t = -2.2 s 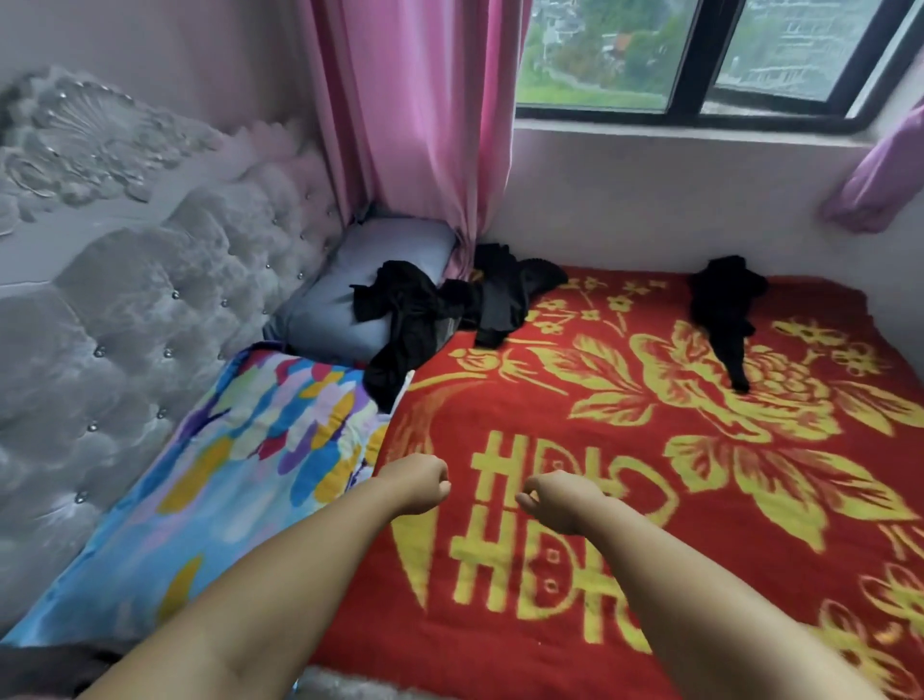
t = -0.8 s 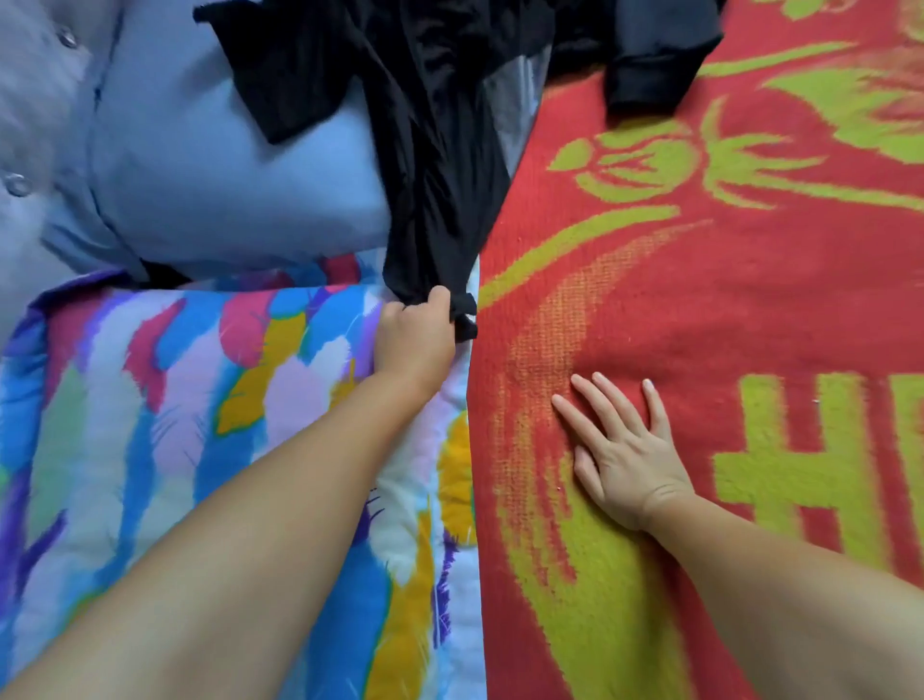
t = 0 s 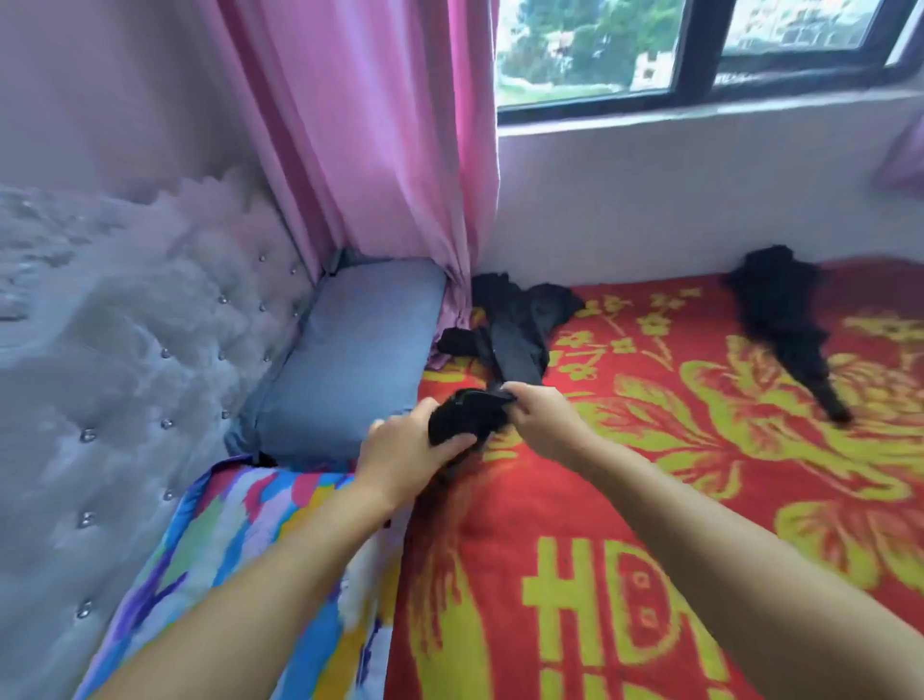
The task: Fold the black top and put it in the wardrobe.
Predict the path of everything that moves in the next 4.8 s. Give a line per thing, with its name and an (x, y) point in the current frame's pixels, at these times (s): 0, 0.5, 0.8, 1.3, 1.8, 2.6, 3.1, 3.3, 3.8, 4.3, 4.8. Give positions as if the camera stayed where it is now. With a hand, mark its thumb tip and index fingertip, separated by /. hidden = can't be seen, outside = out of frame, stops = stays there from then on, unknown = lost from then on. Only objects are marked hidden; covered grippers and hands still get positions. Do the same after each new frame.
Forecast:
black short-sleeved top: (465, 421) (690, 479) (831, 478) (744, 478) (800, 392) outside outside outside outside outside outside
left hand: (468, 429)/(442, 417) (576, 262)/(590, 308) (855, 126)/(827, 225) (569, 267)/(516, 332) (601, 178)/(569, 283) outside outside outside outside outside outside
right hand: (510, 403)/(502, 410) outside outside unknown

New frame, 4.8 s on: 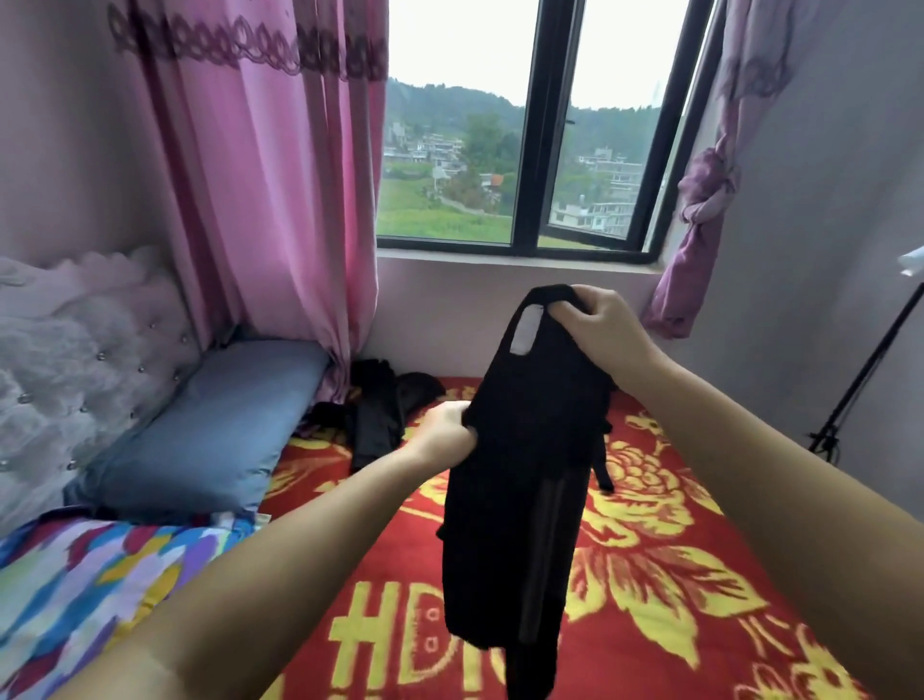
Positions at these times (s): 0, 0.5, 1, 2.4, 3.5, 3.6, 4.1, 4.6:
black short-sleeved top: (523, 483) (507, 478) (463, 493) (479, 540) (394, 481) (402, 474) (450, 460) (423, 476)
left hand: (473, 429)/(479, 437) (421, 337)/(418, 370) (425, 320)/(417, 339) (469, 335)/(476, 349) (428, 325)/(423, 332) (427, 324)/(421, 328) (391, 289)/(399, 289) (364, 333)/(359, 340)
right hand: (551, 303)/(537, 303) (588, 345)/(578, 344) (604, 362)/(595, 379) (477, 305)/(466, 345) (520, 439)/(509, 444) (526, 423)/(510, 428) (551, 448)/(547, 448) (552, 436)/(552, 448)

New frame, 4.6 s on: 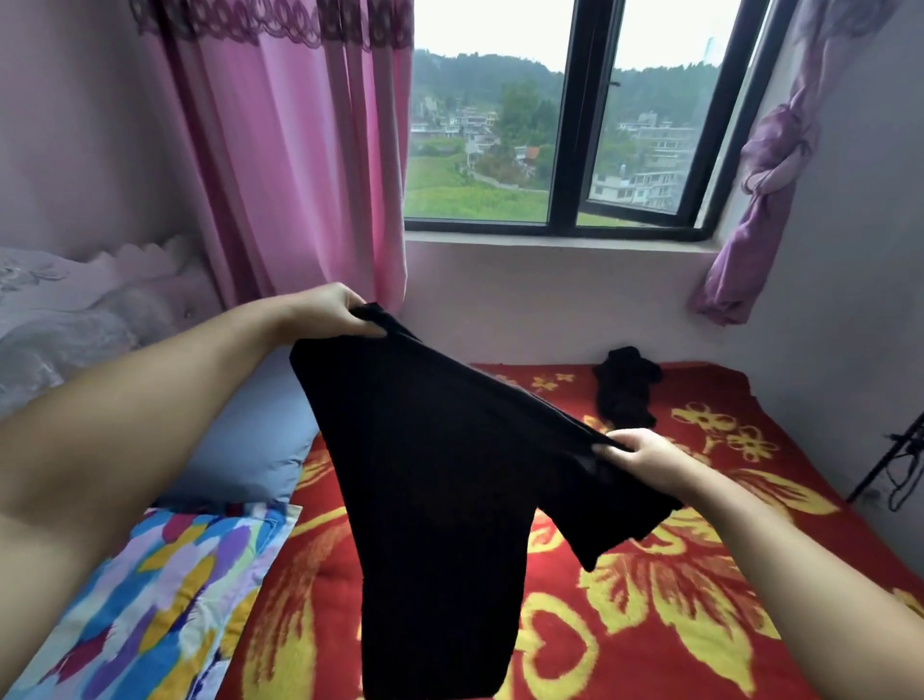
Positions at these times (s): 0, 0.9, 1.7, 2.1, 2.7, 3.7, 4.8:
black short-sleeved top: (448, 491) (468, 593) (468, 653) (472, 656) (470, 645) (465, 646) (471, 625)
left hand: (383, 335)/(377, 343) outside outside outside outside outside outside
right hand: (591, 447)/(591, 461) (620, 621)/(591, 602) (600, 687)/(607, 693) outside (545, 684)/(539, 673) outside outside

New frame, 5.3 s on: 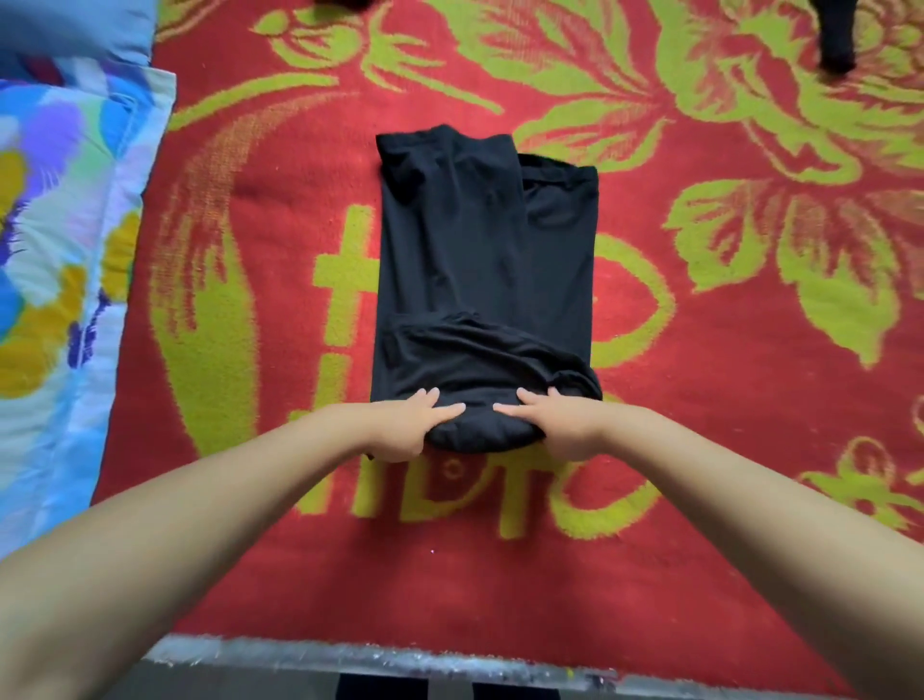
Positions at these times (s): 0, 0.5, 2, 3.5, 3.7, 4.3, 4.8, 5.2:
black short-sleeved top: (487, 296) (480, 390) (493, 338) hidden hidden hidden hidden hidden
left hand: (399, 429)/(462, 401) (394, 393)/(409, 398) (461, 422)/(469, 349) unknown
right hand: (557, 431)/(493, 403) (561, 393)/(539, 379) (511, 418)/(500, 349) unknown

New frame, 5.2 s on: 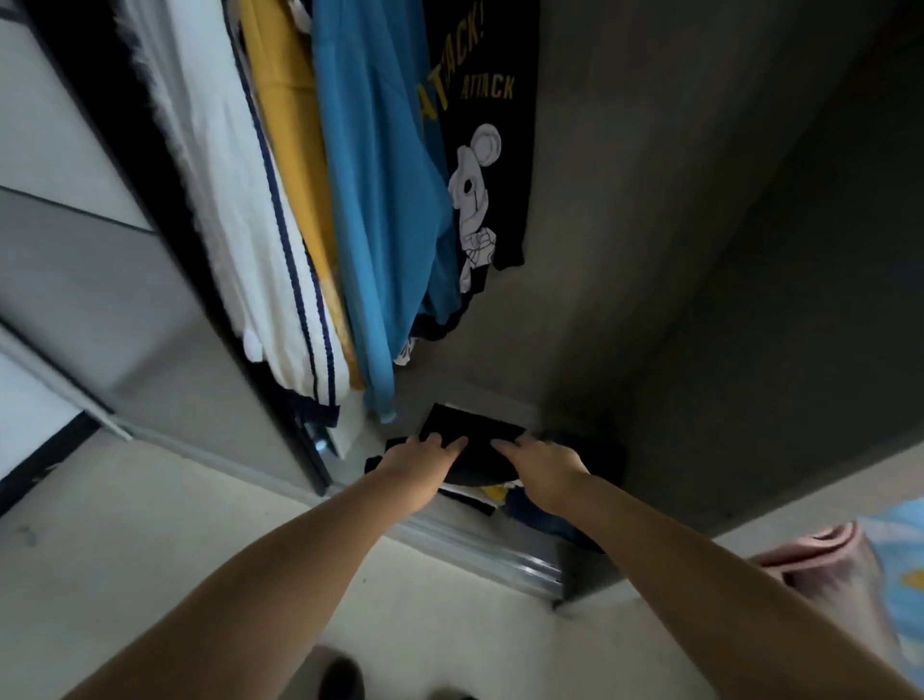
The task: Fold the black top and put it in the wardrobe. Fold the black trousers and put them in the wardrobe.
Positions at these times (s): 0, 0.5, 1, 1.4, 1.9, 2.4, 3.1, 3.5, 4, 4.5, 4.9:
black short-sleeved top: (476, 455) (467, 438) (481, 426) (480, 440) (485, 429) (485, 429) hidden hidden hidden hidden hidden
left hand: (424, 468)/(464, 430) (428, 443)/(468, 422) (458, 413)/(481, 398) (459, 468)/(477, 437) (473, 439)/(478, 422) (502, 372)/(505, 364) (713, 618)/(709, 618) outside unknown
right hand: (522, 471)/(491, 429) (508, 466)/(490, 429) (505, 429)/(499, 404) (486, 473)/(490, 443) (508, 449)/(508, 459) (544, 398)/(546, 414) outside unknown

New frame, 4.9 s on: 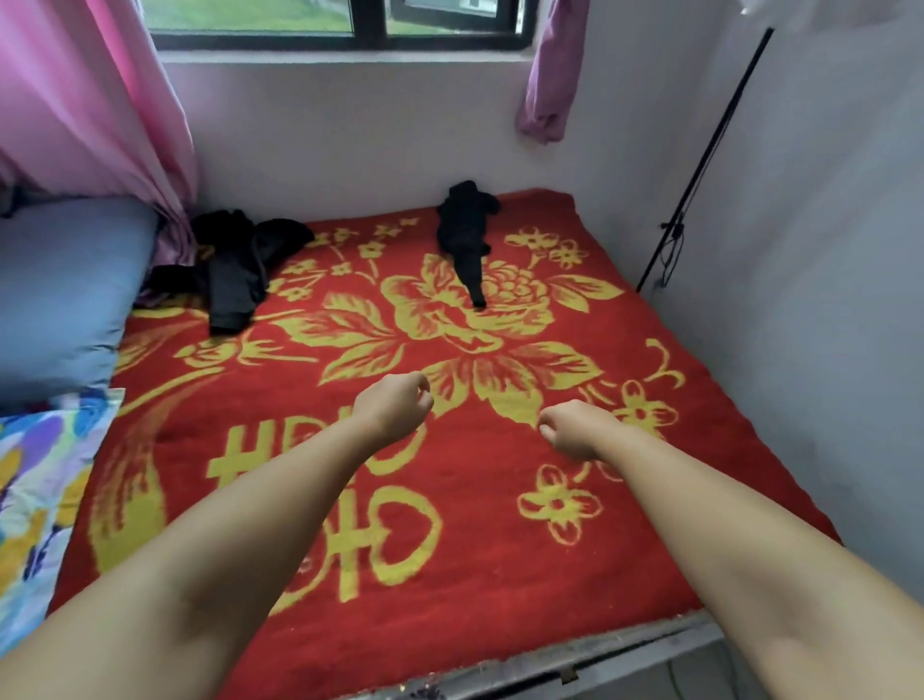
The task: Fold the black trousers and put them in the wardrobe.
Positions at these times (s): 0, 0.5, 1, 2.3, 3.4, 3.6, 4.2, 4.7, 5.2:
black garment with silver studs: (465, 231) (465, 231) (465, 231) (473, 295) (423, 395) (406, 381) (484, 326) (442, 345) (465, 335)
left hand: (424, 388)/(425, 392) (485, 370)/(485, 372) (481, 334)/(471, 317) (447, 398)/(449, 404) (387, 301)/(399, 306) (432, 233)/(432, 244) (373, 249)/(383, 248) (514, 169)/(504, 168) (412, 256)/(399, 254)
right hand: (543, 421)/(543, 430) (532, 385)/(527, 388) (497, 382)/(497, 369) (461, 403)/(452, 395) (522, 198)/(530, 219) (434, 271)/(437, 201) (543, 120)/(532, 121) (499, 185)/(496, 204) (490, 91)/(488, 109)

